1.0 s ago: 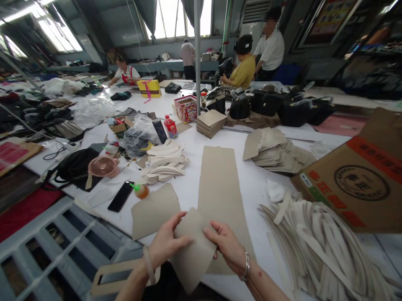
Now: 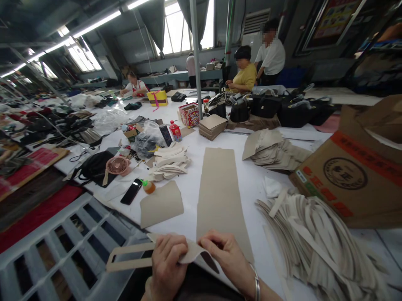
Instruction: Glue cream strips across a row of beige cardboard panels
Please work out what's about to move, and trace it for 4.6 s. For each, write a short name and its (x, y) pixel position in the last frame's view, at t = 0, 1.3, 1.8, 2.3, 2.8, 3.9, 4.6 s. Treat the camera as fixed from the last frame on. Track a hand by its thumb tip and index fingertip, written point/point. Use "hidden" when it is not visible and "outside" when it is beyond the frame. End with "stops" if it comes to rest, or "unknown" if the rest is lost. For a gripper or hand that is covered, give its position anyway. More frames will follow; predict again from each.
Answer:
beige cardboard panel: (188, 253) (193, 253) (200, 258) (206, 272) (224, 274) stops
left hand: (185, 248)/(187, 256) (184, 252)/(190, 257) (195, 247)/(201, 253) (195, 257)/(202, 262) (205, 279)/(202, 271) (201, 252)/(197, 256) (199, 251)/(195, 254)
right hand: (203, 241)/(199, 252) (207, 253)/(199, 252) (211, 254)/(205, 256) (215, 257)/(210, 260) (239, 276)/(236, 287) (256, 274)/(260, 288) (255, 274)/(260, 285)

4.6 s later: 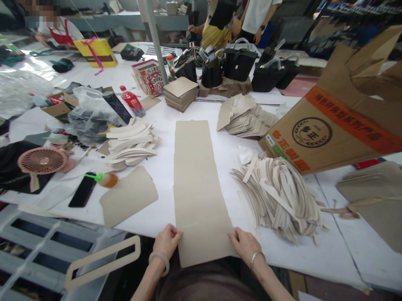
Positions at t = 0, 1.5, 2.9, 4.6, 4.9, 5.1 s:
beige cardboard panel: (205, 242) (203, 226) hidden hidden (204, 243) (204, 243)
glue bottle with green nozzle: (108, 180) (108, 180) hidden hidden (218, 221) (293, 257)
left hand: (179, 232)/(175, 235) (188, 222)/(191, 215) unknown

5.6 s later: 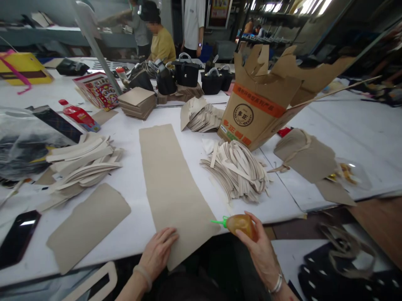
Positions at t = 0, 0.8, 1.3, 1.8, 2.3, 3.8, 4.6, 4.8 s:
glue bottle with green nozzle: (239, 225) (237, 217) (230, 229) (227, 231) (227, 230) (192, 247) (220, 212) (218, 208)
left hand: (167, 245)/(178, 237) (161, 244)/(173, 235) (160, 243)/(172, 234) (160, 243)/(173, 235) (161, 242)/(173, 234) (160, 242)/(169, 235) stops
right hand: (240, 230)/(247, 214) (241, 215)/(239, 206) (230, 237)/(233, 219) (227, 238)/(228, 221) (228, 239)/(228, 221) (192, 257)/(194, 234) (219, 212)/(224, 205) (215, 214)/(224, 199)

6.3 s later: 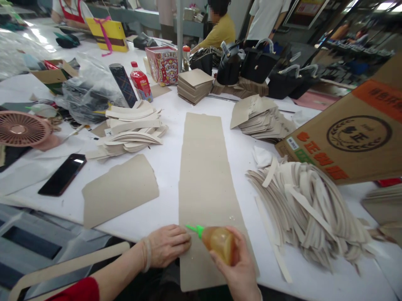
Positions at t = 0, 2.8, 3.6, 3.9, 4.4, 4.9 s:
glue bottle with green nozzle: (219, 242) (243, 183) (214, 177) (204, 175) (207, 162) (202, 156)
left hand: (182, 254)/(192, 248) (177, 193)/(184, 185) (177, 188)/(185, 180) (175, 187)/(184, 179) (175, 168)/(182, 161) (179, 161)/(184, 156)
right hand: (217, 249)/(227, 229) (237, 186)/(250, 177) (210, 181)/(221, 171) (200, 181)/(209, 167) (203, 163)/(216, 158) (198, 159)/(206, 150)

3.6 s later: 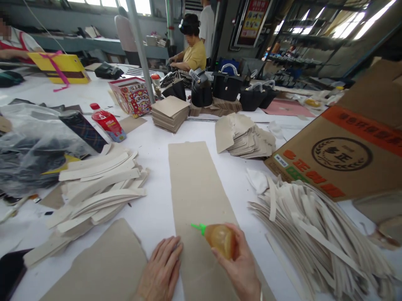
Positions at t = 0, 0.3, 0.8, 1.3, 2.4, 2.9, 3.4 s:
glue bottle with green nozzle: (220, 239) (208, 240) (207, 219) (200, 211) (237, 204) (227, 181) (225, 179)
left hand: (177, 263)/(184, 246) (174, 262)/(183, 246) (169, 233)/(176, 218) (171, 218)/(177, 207) (175, 218)/(177, 208) unknown
right hand: (217, 249)/(226, 227) (205, 251)/(211, 227) (203, 224)/(216, 209) (195, 216)/(203, 200) (232, 207)/(241, 196) (223, 184)/(232, 175) (222, 180)/(231, 174)

